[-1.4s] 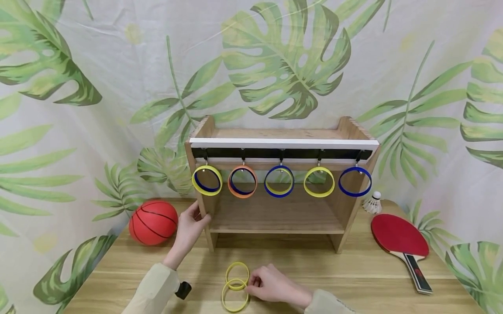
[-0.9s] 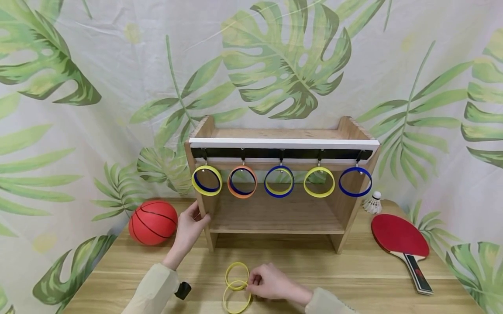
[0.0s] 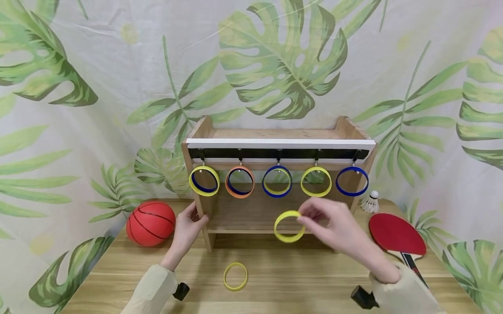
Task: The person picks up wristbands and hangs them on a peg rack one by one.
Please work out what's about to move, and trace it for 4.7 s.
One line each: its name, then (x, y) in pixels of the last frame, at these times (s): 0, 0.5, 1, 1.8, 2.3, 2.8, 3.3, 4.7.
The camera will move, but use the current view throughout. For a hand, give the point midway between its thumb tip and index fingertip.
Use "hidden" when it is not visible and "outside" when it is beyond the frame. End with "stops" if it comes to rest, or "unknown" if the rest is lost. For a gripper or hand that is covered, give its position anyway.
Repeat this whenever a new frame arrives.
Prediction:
yellow wristband: (289, 226) (318, 179) stops
yellow wristband: (235, 277) (235, 277) (235, 277) (235, 277) (235, 277) (236, 276) (242, 281) (355, 181)
right hand: (288, 219) (319, 172) (314, 172) (256, 254) (240, 267) (235, 271) (240, 267) (354, 172)

